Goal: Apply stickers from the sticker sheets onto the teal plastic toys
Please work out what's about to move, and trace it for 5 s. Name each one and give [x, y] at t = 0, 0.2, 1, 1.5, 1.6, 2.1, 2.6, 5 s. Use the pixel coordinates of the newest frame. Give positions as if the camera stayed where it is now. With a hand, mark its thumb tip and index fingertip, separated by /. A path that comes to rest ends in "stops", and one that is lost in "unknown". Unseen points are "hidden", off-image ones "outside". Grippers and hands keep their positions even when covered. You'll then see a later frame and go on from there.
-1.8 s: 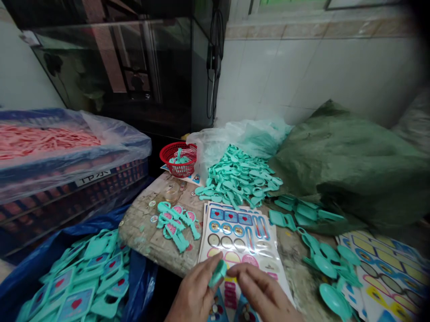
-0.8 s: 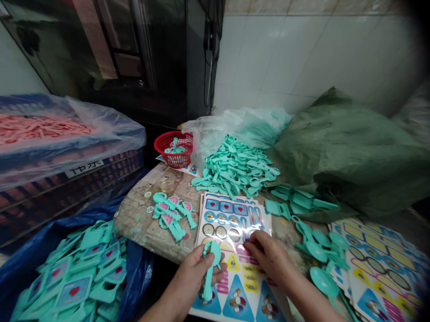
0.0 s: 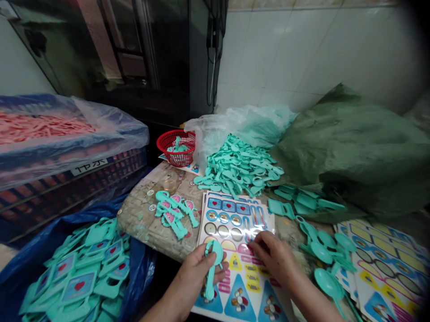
teal toy otoscope: [212, 266] [213, 266] [212, 265] [225, 268] [226, 268] [228, 268] [228, 269] [173, 224]
pink semicircle sticker: [245, 250] [245, 250] [255, 246] [228, 256] [226, 257] [223, 257] [222, 258] [168, 219]
left hand: [216, 252]/[219, 249] [216, 252]/[218, 248] [215, 251]/[219, 250] [218, 257]/[225, 249] [220, 260]/[225, 252] [222, 265]/[226, 253] [221, 266]/[225, 255] [189, 244]/[193, 236]
right hand: [252, 242]/[255, 248] [249, 243]/[254, 249] [257, 243]/[264, 253] [233, 251]/[236, 261] [230, 252]/[236, 261] [228, 253]/[236, 262] [227, 254]/[235, 262] [237, 187]/[239, 188]

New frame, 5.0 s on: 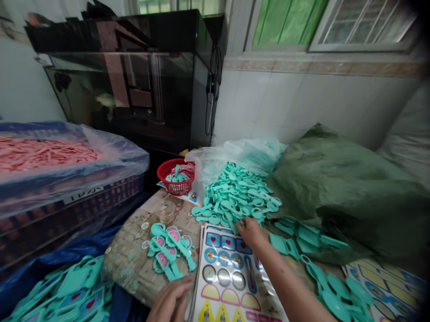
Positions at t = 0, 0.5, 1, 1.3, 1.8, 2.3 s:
teal toy otoscope: [235, 224] [238, 278] outside outside outside outside
colorful sticker sheets: [232, 282] [232, 282] [232, 282] [246, 321] stops
left hand: [187, 296]/[191, 284] [218, 307]/[229, 282] [221, 317]/[224, 305] [208, 312]/[201, 291] [203, 309]/[190, 285] [195, 311]/[188, 292]
right hand: [237, 220]/[240, 221] [251, 272]/[263, 288] unknown

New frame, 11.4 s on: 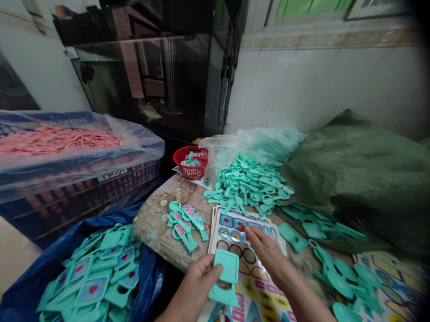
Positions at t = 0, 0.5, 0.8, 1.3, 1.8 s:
teal toy monitor: [225, 276] [217, 248] [217, 247] [218, 252] [217, 258]
blue heart sticker: [227, 221] [227, 221] [227, 221] [231, 217] [229, 254]
left hand: [227, 266]/[231, 263] [222, 244]/[224, 242] [222, 243]/[224, 243] [223, 246]/[224, 247] [212, 239]/[222, 241]
right hand: [245, 229]/[236, 231] [239, 222]/[237, 224] [235, 224]/[236, 228] [237, 213]/[244, 222] [237, 255]/[244, 264]

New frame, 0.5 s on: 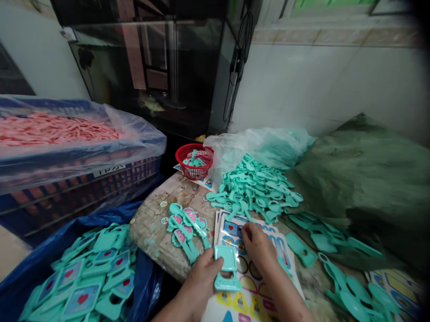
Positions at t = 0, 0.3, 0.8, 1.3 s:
teal toy monitor: [226, 267] [225, 266] [226, 271] [228, 284]
blue heart sticker: [231, 228] [231, 228] [238, 226] [237, 271]
left hand: [229, 258]/[230, 254] [228, 257]/[229, 255] [229, 260]/[229, 259] [218, 253]/[229, 255]
right hand: [245, 230]/[242, 231] [240, 232]/[242, 237] [246, 223]/[252, 233] [247, 274]/[254, 284]

